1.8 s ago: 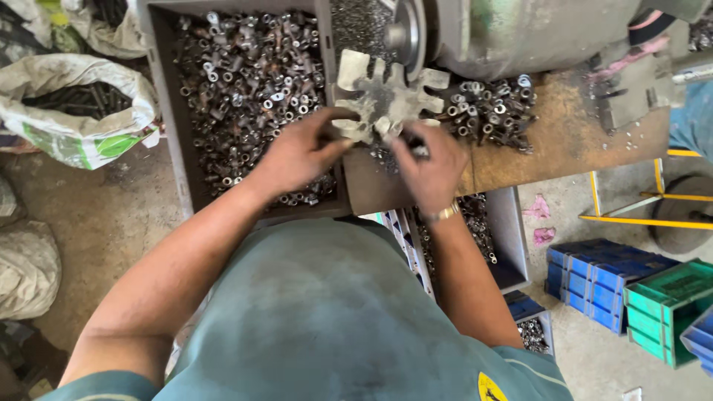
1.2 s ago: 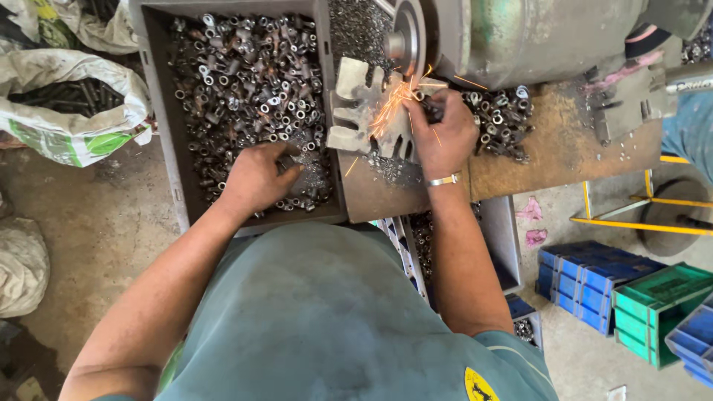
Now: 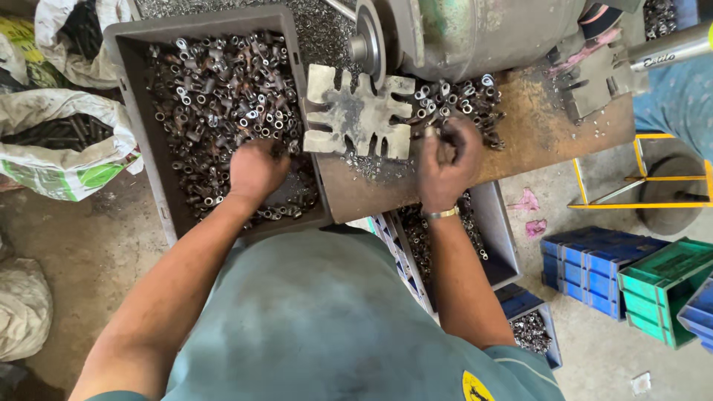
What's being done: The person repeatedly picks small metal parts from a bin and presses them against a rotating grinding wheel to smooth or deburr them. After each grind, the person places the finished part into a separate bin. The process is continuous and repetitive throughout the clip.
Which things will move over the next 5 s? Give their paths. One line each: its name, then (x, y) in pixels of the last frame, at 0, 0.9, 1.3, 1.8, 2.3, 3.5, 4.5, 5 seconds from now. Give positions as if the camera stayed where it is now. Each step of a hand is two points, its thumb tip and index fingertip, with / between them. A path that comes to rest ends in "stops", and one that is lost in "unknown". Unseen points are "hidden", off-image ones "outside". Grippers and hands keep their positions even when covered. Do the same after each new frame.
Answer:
small metal clamp: (281, 148) (356, 152) (385, 100) (384, 92) hidden hidden hidden hidden
small metal clamp: hidden hidden hidden hidden (278, 174) (390, 94) hidden hidden
small metal clamp: hidden hidden hidden hidden hidden hidden (382, 123) (384, 98)
left hand: (292, 152)/(279, 146) (328, 159)/(328, 155) (211, 160)/(191, 154) (201, 157)/(199, 155) (281, 177)/(277, 166) (207, 126)/(206, 125) (290, 140)/(273, 126) (191, 114)/(178, 112)
right hand: (430, 132)/(451, 121) (355, 156)/(364, 138) (380, 111)/(397, 102) (377, 98)/(399, 93) (376, 154)/(391, 137) (380, 97)/(402, 93) (377, 132)/(395, 117) (378, 103)/(399, 101)

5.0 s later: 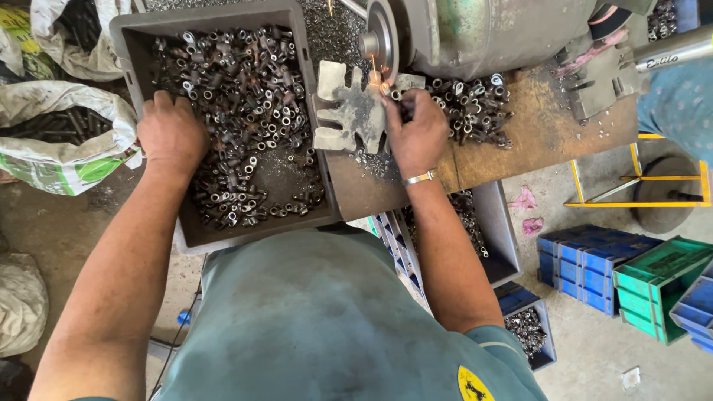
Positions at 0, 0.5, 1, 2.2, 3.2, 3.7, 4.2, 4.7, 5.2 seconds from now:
small metal clamp: hidden hidden (327, 167) (393, 103) (382, 99) (437, 109) hidden hidden hidden
small metal clamp: hidden hidden hidden hidden hidden hidden (341, 152) (392, 98) (401, 90)
left hand: (196, 108)/(183, 106) (195, 107)/(188, 112) (337, 176)/(329, 166) (325, 184)/(323, 172) (276, 141)/(268, 128) (202, 89)/(182, 80) (338, 150)/(335, 141) (336, 186)/(330, 174) (300, 190)/(294, 178)
right hand: (386, 100)/(407, 99) (384, 98)/(403, 91) (391, 150)/(407, 137) (387, 112)/(406, 107) (380, 111)/(398, 113) (434, 125)/(446, 125) (338, 172)/(352, 146) (381, 106)/(401, 96) (389, 95)/(415, 92)

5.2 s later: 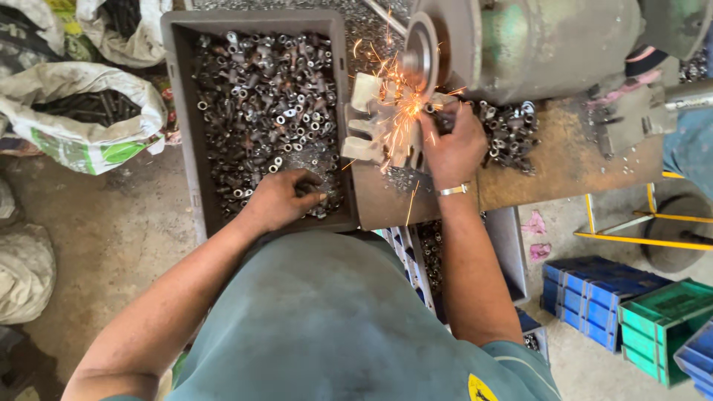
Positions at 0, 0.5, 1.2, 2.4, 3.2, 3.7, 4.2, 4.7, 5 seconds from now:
small metal clamp: hidden hidden hidden (420, 116) (410, 111) (432, 149) hidden hidden hidden
small metal clamp: hidden hidden hidden hidden hidden hidden (369, 183) (422, 114) (427, 111)
left hand: (322, 196)/(316, 183) (282, 103)/(273, 84) (284, 115)/(276, 97) (359, 185)/(351, 177) (306, 188)/(300, 173) (330, 166)/(336, 153) (355, 172)/(355, 165) (325, 181)/(325, 166) (325, 179)/(334, 164)
right hand: (420, 112)/(445, 112) (411, 154)/(422, 156) (400, 174)/(414, 179) (410, 121)/(431, 117) (408, 121)/(427, 122) (439, 156)/(456, 157) (367, 197)/(386, 174) (413, 121)/(435, 120) (418, 115)/(443, 117)

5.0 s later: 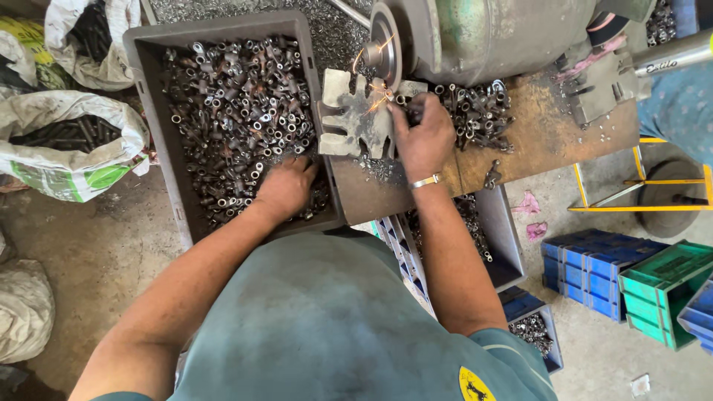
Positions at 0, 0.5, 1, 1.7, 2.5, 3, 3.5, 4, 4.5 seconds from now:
small metal clamp: (400, 100) (412, 126) hidden hidden hidden hidden hidden hidden hidden
small metal clamp: hidden hidden (378, 134) (398, 99) hidden hidden hidden hidden hidden
small metal clamp: hidden hidden hidden hidden (354, 165) (392, 103) (401, 100) (380, 140) hidden
left hand: (308, 180)/(315, 164) (298, 175)/(301, 156) (335, 164)/(331, 149) (306, 190)/(306, 176) (336, 175)/(339, 160) (277, 191)/(272, 179) (269, 191)/(266, 178) (266, 151)/(269, 149) (284, 167)/(284, 153)
right hand: (391, 106)/(416, 104) (394, 121)/(413, 113) (378, 145)/(396, 133) (391, 104)/(415, 101) (351, 179)/(368, 158) (385, 111)/(404, 106) (391, 103)/(413, 102) (381, 146)/(396, 146) (390, 159)/(402, 147)

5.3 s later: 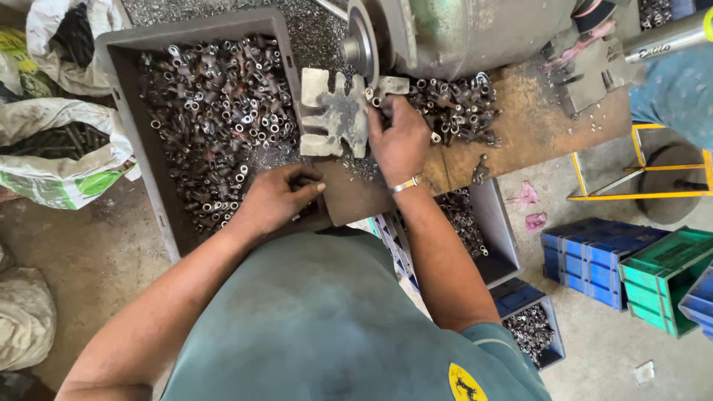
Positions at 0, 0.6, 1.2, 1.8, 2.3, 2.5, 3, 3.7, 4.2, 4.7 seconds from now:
small metal clamp: (374, 99) (376, 96) (402, 127) hidden hidden hidden hidden hidden hidden hidden
small metal clamp: hidden hidden hidden (349, 146) (376, 99) (376, 98) (372, 93) (421, 132) hidden hidden
small metal clamp: hidden hidden hidden hidden hidden hidden hidden hidden (324, 166) (378, 115)
left hand: (320, 188)/(315, 179) (294, 208)/(285, 198) (283, 148)/(277, 137) (313, 175)/(312, 146) (308, 207)/(307, 188) (307, 207)/(306, 187) (293, 204)/(286, 188) (276, 121)/(264, 104) (316, 176)/(324, 158) (316, 154)/(317, 135)
right hand: (369, 108)/(387, 104) (369, 99)/(387, 95) (399, 133)/(415, 129) (346, 153)/(363, 137) (369, 111)/(386, 106) (371, 105)/(388, 103) (366, 101)/(383, 97) (413, 132)/(425, 132) (336, 174)/(349, 155) (368, 124)/(390, 115)

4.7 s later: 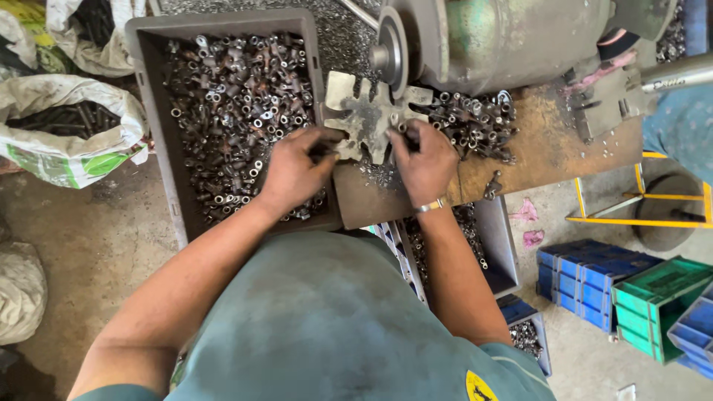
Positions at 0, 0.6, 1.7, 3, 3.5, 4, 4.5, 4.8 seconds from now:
pile of small metal parts: (475, 124) (475, 124) (475, 124) (462, 135) (465, 156) (451, 147) (441, 139) (450, 165)
small metal clamp: (398, 124) (404, 106) (476, 141) hidden hidden hidden hidden hidden
left hand: (334, 156)/(337, 138) (311, 174)/(312, 162) (229, 99)/(209, 92) (279, 198)/(277, 181) (304, 192)/(303, 175) (315, 205)/(314, 185) (308, 220)/(306, 201) (322, 217)/(321, 199)
right hand: (388, 131)/(410, 125) (396, 110)/(419, 110) (458, 135)/(475, 131) (443, 125)/(515, 81) (469, 183)/(504, 142) (504, 159)/(535, 135) (414, 171)/(444, 125) (434, 176)/(457, 148)

